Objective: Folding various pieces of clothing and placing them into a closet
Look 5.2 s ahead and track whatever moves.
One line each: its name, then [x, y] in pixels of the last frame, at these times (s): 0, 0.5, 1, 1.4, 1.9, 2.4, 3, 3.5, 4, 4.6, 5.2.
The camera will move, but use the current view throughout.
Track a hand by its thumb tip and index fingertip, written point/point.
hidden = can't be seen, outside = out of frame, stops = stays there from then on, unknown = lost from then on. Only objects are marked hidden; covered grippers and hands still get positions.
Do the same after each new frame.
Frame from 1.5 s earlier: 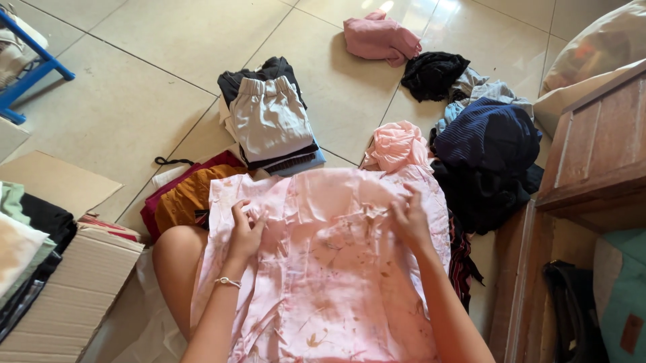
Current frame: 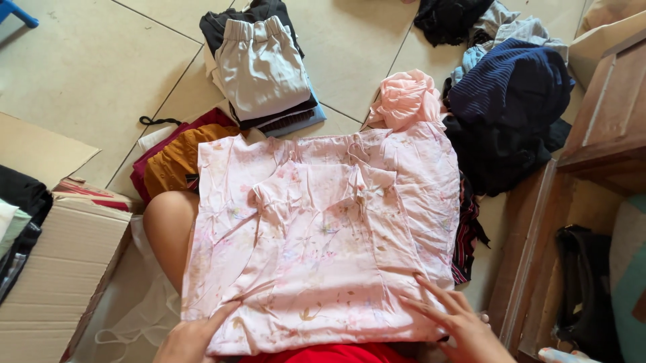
pink floral garment: [323, 247] [321, 257] [318, 272] [314, 240] [312, 232] [308, 277] [299, 266] [301, 271] [305, 265] [304, 269] [282, 271]
right hand: [456, 345]/[400, 297] outside/[445, 347] [481, 353]/[476, 353] [465, 186]/[451, 180] [429, 227]/[434, 201] [452, 275]/[443, 259] [421, 182]/[425, 189] [391, 210]/[387, 192] [439, 231]/[467, 220] [448, 263]/[444, 247] [350, 325]/[330, 289]

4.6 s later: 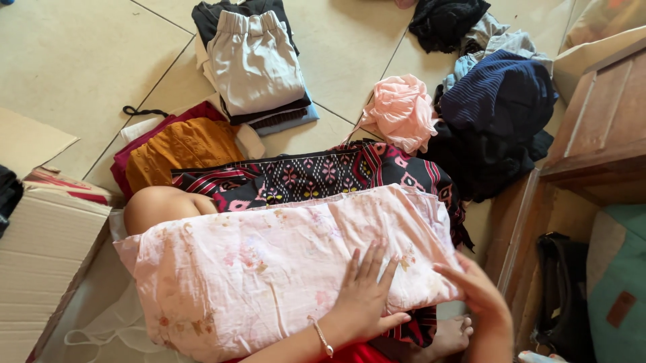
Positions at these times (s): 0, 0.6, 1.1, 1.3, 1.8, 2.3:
pink floral garment: [291, 270] [268, 272] [261, 277] [257, 278] [229, 291] [232, 283]
left hand: [412, 319]/[399, 257] [332, 240]/[335, 233] [346, 248]/[326, 215] [365, 253]/[342, 229] [233, 291]/[245, 285] [240, 297]/[231, 274]
right hand: [434, 267]/[430, 250] [336, 327]/[317, 291] [378, 315]/[356, 286] [386, 308]/[354, 280] [281, 266]/[254, 247] [267, 215]/[280, 215]

